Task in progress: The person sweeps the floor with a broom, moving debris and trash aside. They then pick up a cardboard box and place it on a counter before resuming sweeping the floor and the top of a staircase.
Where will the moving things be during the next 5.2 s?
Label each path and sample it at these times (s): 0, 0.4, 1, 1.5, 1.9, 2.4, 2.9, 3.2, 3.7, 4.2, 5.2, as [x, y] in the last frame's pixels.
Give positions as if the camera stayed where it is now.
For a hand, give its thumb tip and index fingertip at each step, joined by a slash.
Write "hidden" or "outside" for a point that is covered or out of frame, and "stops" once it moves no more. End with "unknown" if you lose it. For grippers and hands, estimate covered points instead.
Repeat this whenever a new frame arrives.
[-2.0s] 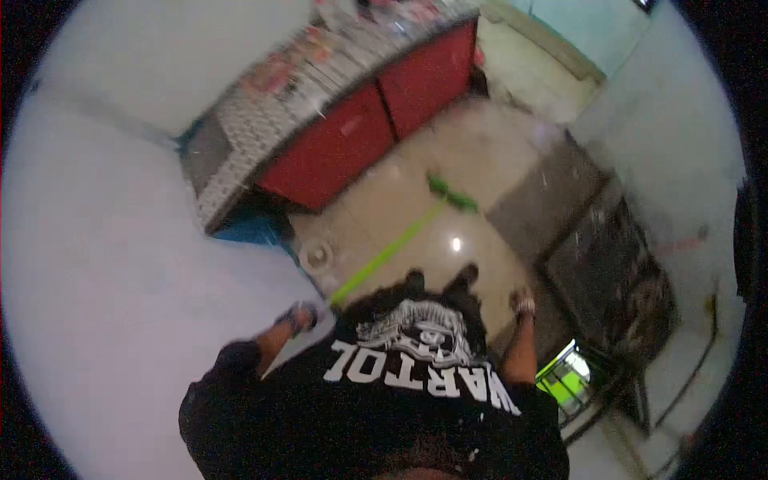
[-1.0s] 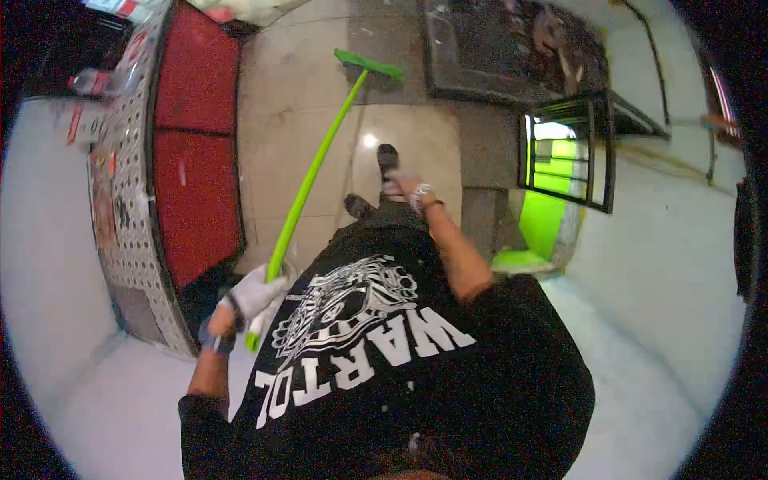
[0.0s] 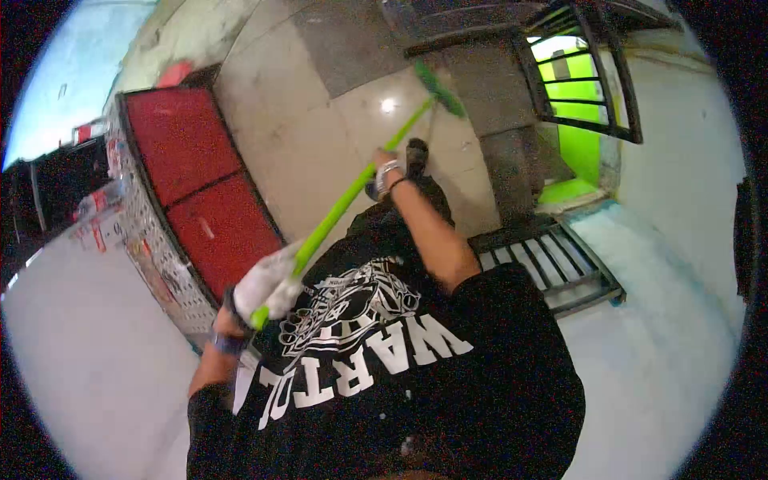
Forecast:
green broom: [366, 176] [436, 130] [437, 100] [410, 120] [407, 127] [399, 108] [489, 0] outside outside hidden [239, 28]
left hand: [295, 255]/[310, 240] [380, 139]/[387, 142] [339, 163]/[358, 129] [207, 273]/[230, 220] [347, 204]/[371, 153] [160, 322]/[195, 246] unknown
right hand: [376, 156]/[382, 158] [455, 109]/[451, 115] [467, 82]/[453, 86] [442, 95]/[426, 95] [445, 88]/[437, 91] [476, 56]/[456, 57] [485, 25]/[480, 16] outside [483, 22]/[472, 15] outside [362, 2]/[354, 4]

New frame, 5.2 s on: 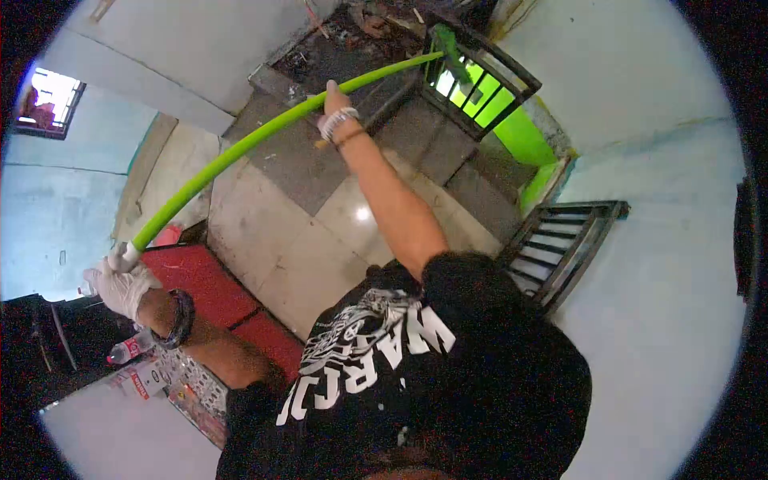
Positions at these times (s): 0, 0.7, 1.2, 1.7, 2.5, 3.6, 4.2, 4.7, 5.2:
green broom: [298, 112] [319, 180] [325, 148] [413, 233] [408, 160] [366, 217] [412, 194] [386, 158] [357, 125]
left hand: [103, 250]/[103, 256] [98, 394]/[120, 399] [57, 297]/[93, 317] [334, 282]/[329, 296] [358, 165]/[372, 191] [323, 269]/[342, 286] [391, 234]/[386, 219] [368, 176]/[363, 172] [314, 140]/[319, 133]
right hand: [343, 92]/[335, 98] [364, 120]/[352, 134] [386, 112]/[378, 121] [446, 204]/[437, 207] [414, 150]/[407, 155] [358, 210]/[358, 215] [413, 177]/[411, 183] [386, 150]/[383, 156] [371, 120]/[366, 124]

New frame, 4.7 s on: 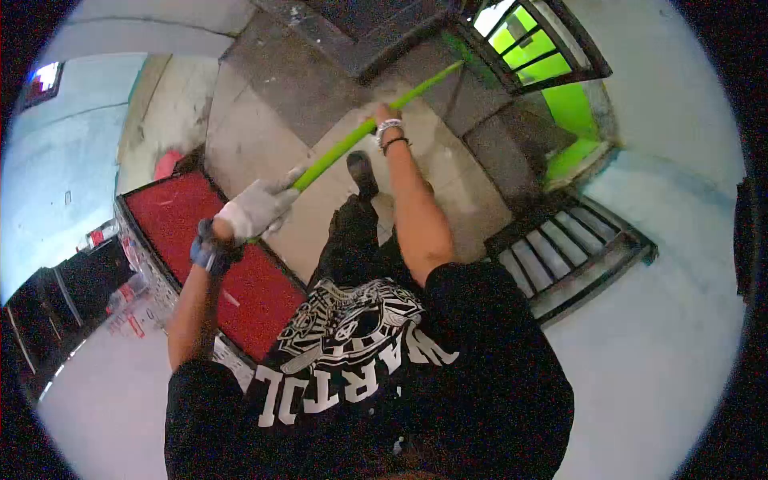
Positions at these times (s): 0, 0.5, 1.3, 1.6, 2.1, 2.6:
green broom: [364, 130] [327, 83] [266, 119] [255, 109] [277, 125] [317, 162]
left hand: [298, 192]/[303, 174] [235, 134]/[249, 118] [137, 206]/[152, 167] [125, 239]/[134, 185] [156, 251]/[169, 208] [191, 243]/[211, 208]
right hand: [381, 105]/[377, 111] [363, 65]/[357, 69] [313, 94]/[304, 105] [311, 78]/[306, 88] [308, 98]/[303, 109] [352, 136]/[344, 141]

